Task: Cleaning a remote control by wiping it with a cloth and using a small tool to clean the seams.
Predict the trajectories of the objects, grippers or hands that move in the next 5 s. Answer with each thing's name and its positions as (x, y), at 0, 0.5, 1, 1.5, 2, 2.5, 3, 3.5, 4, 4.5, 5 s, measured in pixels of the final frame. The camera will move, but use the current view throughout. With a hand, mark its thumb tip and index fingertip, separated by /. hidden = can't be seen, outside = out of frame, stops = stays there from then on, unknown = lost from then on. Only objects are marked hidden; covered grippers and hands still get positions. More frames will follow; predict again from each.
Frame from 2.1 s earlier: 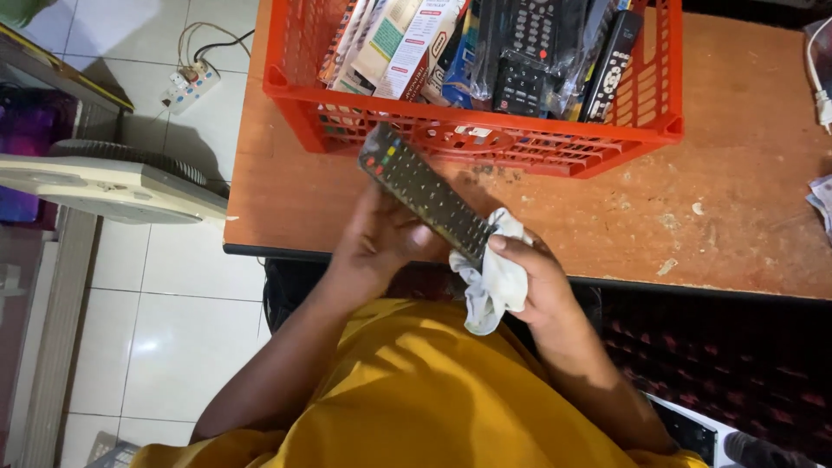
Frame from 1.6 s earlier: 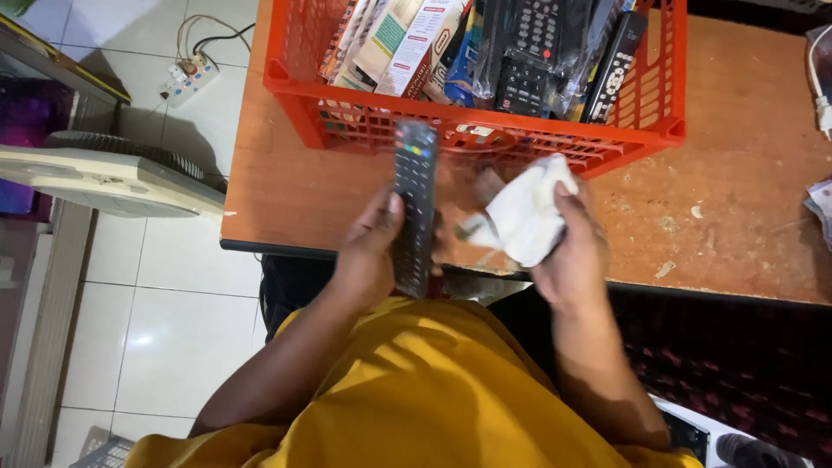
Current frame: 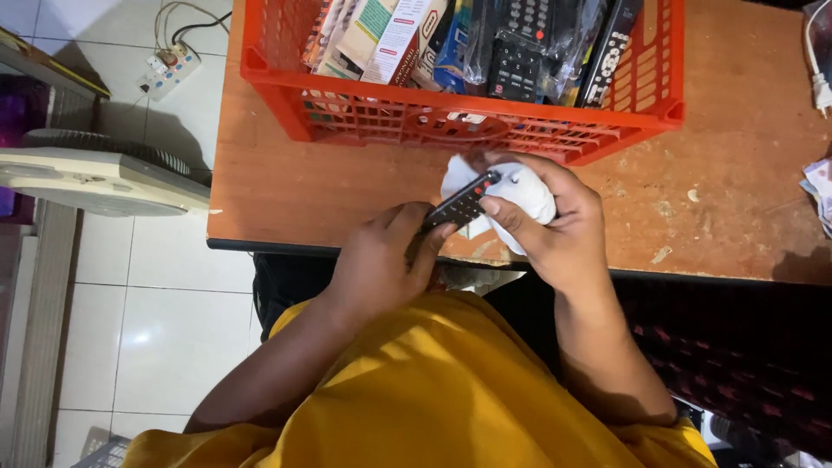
black remote control with colored buttons: (455, 211) (457, 210) (448, 209) (439, 207) (465, 222) (460, 223) (461, 224) (454, 221) (489, 225) (489, 232) (476, 238)
white cloth: (515, 199) (519, 191) (503, 194) (475, 190) (506, 215) (515, 207) (508, 194) (624, 176) (623, 195) (543, 189) (511, 192)
left hand: (448, 230)/(433, 215) (451, 231)/(440, 216) (442, 225)/(431, 215) (440, 227)/(425, 211) (459, 245)/(447, 224) (461, 238)/(455, 225) (459, 240)/(448, 221) (442, 239)/(432, 244) (477, 251)/(464, 231) stops
right hand: (473, 204)/(496, 155) (488, 194)/(509, 191) (567, 161)/(505, 158) (492, 197)/(471, 167) (517, 175)/(506, 183) (491, 194)/(499, 185) (485, 205)/(511, 167) (703, 166)/(694, 130) (703, 160)/(686, 123) (517, 156)/(522, 193) (490, 166)/(509, 200)

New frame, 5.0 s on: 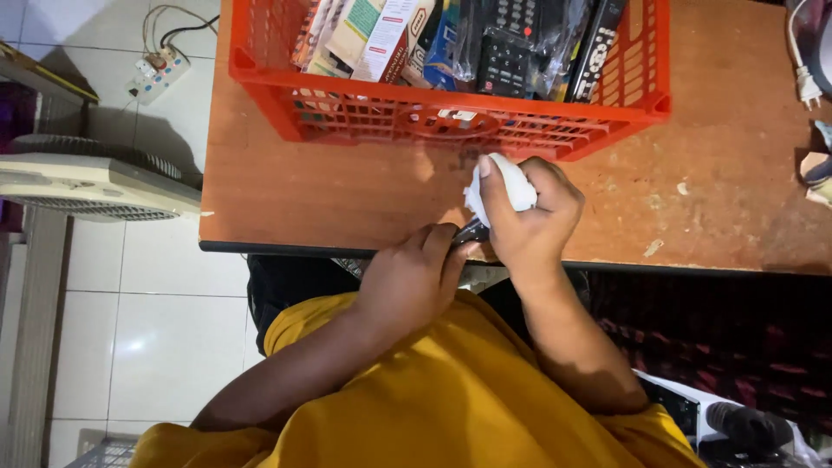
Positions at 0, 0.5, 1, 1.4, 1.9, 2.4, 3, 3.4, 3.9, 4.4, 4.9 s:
black remote control with colored buttons: (471, 233) (455, 219) (477, 220) (458, 230) (474, 232) (464, 222) (444, 215) (442, 220) (440, 220) (447, 236) (469, 244)
white cloth: (504, 186) (616, 159) (562, 164) (493, 187) (525, 193) (521, 185) (491, 182) (491, 201) (488, 172) (505, 208) (519, 217)
left hand: (469, 249)/(453, 228) (443, 245)/(425, 224) (457, 249)/(445, 222) (460, 247)/(445, 222) (474, 250)/(460, 227) (456, 244)/(442, 220) (443, 235)/(430, 216) (452, 235)/(435, 214) (446, 230)/(434, 213) (451, 251)/(442, 230) (461, 259)/(452, 237)
right hand: (483, 160)/(503, 194) (665, 96)/(650, 135) (524, 132)/(548, 148) (460, 178)/(496, 182) (500, 175)/(537, 195) (480, 181)/(537, 180) (549, 131)/(523, 126) (490, 198)/(496, 171) (498, 216)/(488, 149) (486, 231)/(496, 171) (504, 209)/(515, 206)

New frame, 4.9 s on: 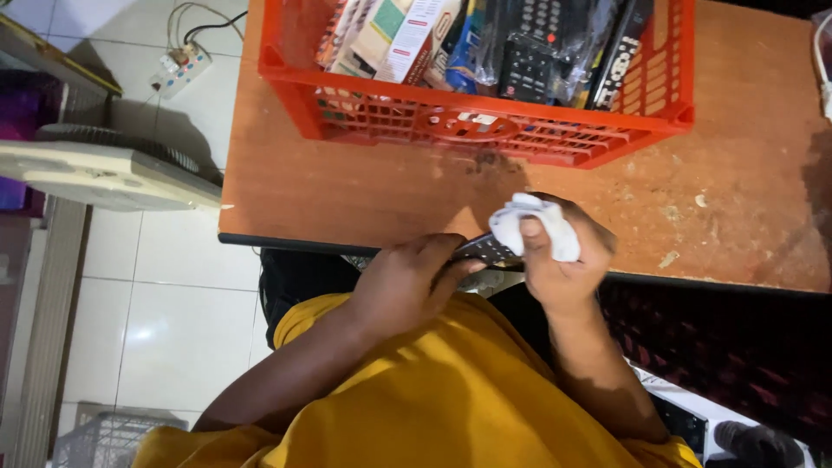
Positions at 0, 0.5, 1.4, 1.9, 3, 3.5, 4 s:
black remote control with colored buttons: (484, 250) (480, 247) (476, 247) (467, 249) (461, 246) (471, 239) (473, 236)
white cloth: (536, 225) (530, 218) (539, 219) (526, 224) (529, 225) (553, 215) (558, 207)
left hand: (475, 265)/(466, 242) (469, 266)/(460, 240) (471, 260)/(467, 242) (472, 259)/(462, 237) (465, 257)/(461, 242) stops
right hand: (521, 216)/(531, 214) (514, 206)/(520, 216) (534, 205)/(539, 213) (493, 231)/(500, 219) (503, 233)/(519, 204) (553, 197)/(550, 201) (588, 162)/(563, 161)

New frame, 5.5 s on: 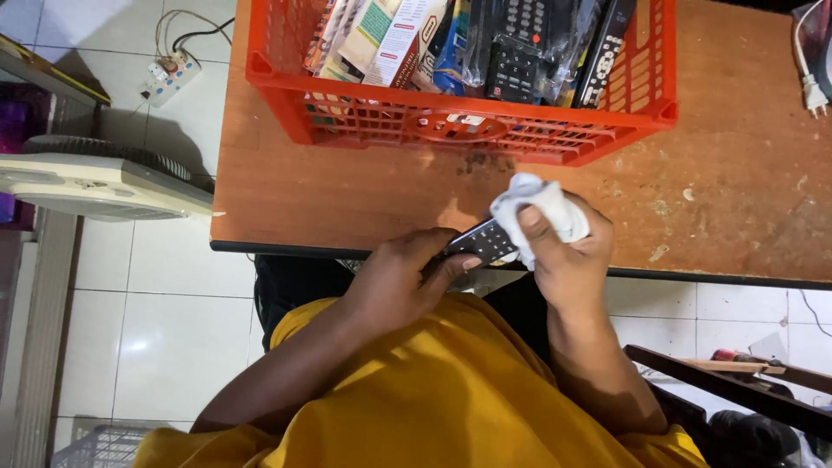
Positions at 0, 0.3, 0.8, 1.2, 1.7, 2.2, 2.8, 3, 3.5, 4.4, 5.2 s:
black remote control with colored buttons: (477, 244) (469, 235) (472, 231) (464, 231) (458, 220) (460, 224) (471, 304) (469, 281) (480, 204) (440, 182) (457, 213)
white cloth: (538, 212) (609, 190) (631, 190) (533, 208) (559, 169) (501, 193) (552, 227) (545, 193) (535, 177) (481, 228) (498, 199)
left hand: (472, 262)/(466, 241) (455, 254)/(449, 246) (464, 254)/(458, 232) (460, 248)/(457, 234) (448, 239)/(444, 223) (446, 242)/(444, 213) (474, 281)/(489, 302) (474, 250)/(485, 277) (466, 213)/(463, 202) (453, 212)/(427, 172) (486, 224)/(467, 183)
right hand: (516, 204)/(527, 208) (621, 199)/(612, 154) (669, 167)/(651, 165) (500, 203)/(518, 192) (595, 141)/(561, 159) (482, 171)/(482, 203) (579, 234)/(521, 215) (520, 238)/(532, 146) (569, 170)/(511, 119) (440, 243)/(463, 188) (506, 221)/(535, 153)

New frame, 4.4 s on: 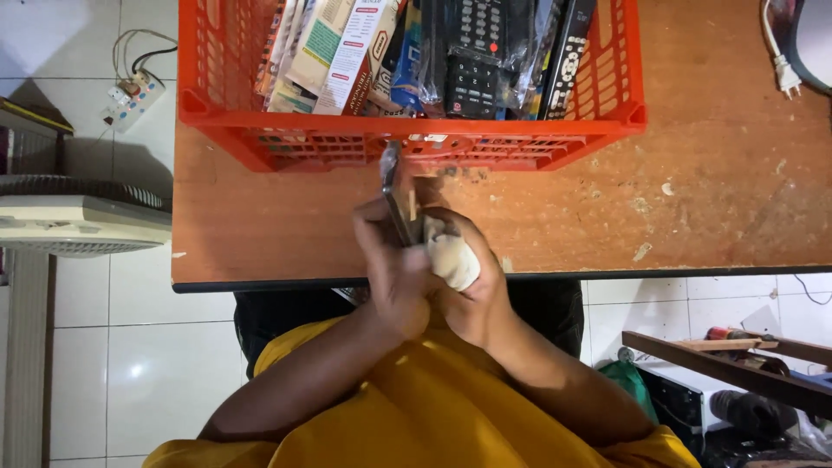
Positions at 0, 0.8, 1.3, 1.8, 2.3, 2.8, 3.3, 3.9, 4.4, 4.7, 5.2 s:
black remote control with colored buttons: (403, 214) (425, 244) (428, 244) (355, 211) (421, 211) (347, 232) (397, 262) (484, 273) (508, 254) (481, 230) (472, 229)
white cloth: (452, 256) (464, 230) (457, 240) (426, 259) (457, 205) (458, 249) (524, 235) (491, 234) (564, 205) (663, 191) (549, 188)
left hand: (419, 245)/(389, 204) (455, 255)/(432, 212) (438, 240)/(442, 190) (326, 203)/(340, 141) (421, 196)/(421, 136) (269, 149)/(346, 118) (374, 199)/(420, 209) (502, 300)/(497, 269) (475, 301)/(488, 292) (454, 276)/(464, 278) (461, 273)/(462, 261)
right hand: (412, 275)/(430, 216) (473, 255)/(499, 177) (447, 253)/(474, 178) (427, 294)/(431, 256) (441, 245)/(465, 200) (482, 236)/(479, 207) (582, 215)/(532, 179) (504, 248)/(506, 219) (595, 197)/(588, 179) (689, 201)/(722, 182) (534, 209)/(555, 189)

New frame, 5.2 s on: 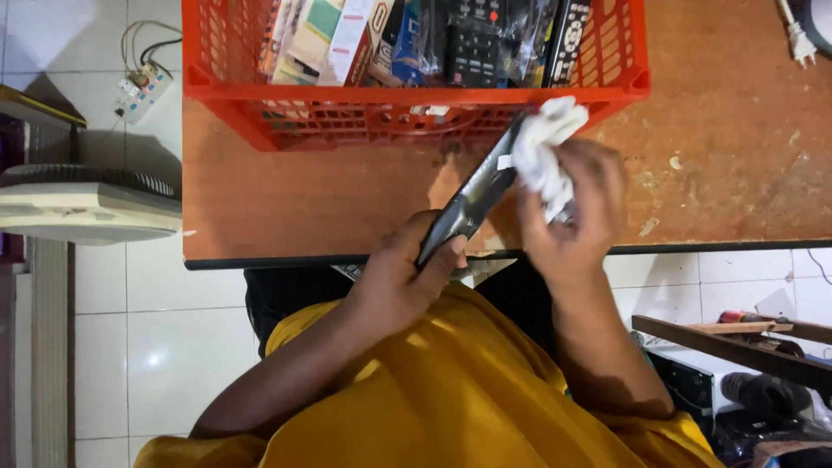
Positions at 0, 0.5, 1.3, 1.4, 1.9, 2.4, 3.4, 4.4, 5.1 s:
black remote control with colored buttons: (471, 198) (454, 185) (434, 192) (435, 195) (434, 195) (427, 189) (431, 184) (436, 178) (433, 195)
white cloth: (546, 153) (477, 209) (469, 210) (512, 161) (514, 164) (492, 187) (487, 174) (504, 194) (508, 186)
left hand: (460, 241)/(461, 230) (446, 234)/(442, 213) (429, 238)/(425, 226) (437, 241)/(432, 226) (421, 235)/(418, 225) (415, 230)/(413, 217) (424, 228)/(412, 216) (423, 230)/(411, 214) (423, 237)/(415, 218)
right hand: (532, 175)/(552, 154) (469, 226)/(482, 197) (455, 226)/(473, 192) (500, 171)/(517, 147) (508, 171)/(518, 153) (470, 195)/(499, 168) (470, 192)/(495, 159) (495, 191)/(512, 166) (496, 184)/(516, 164)

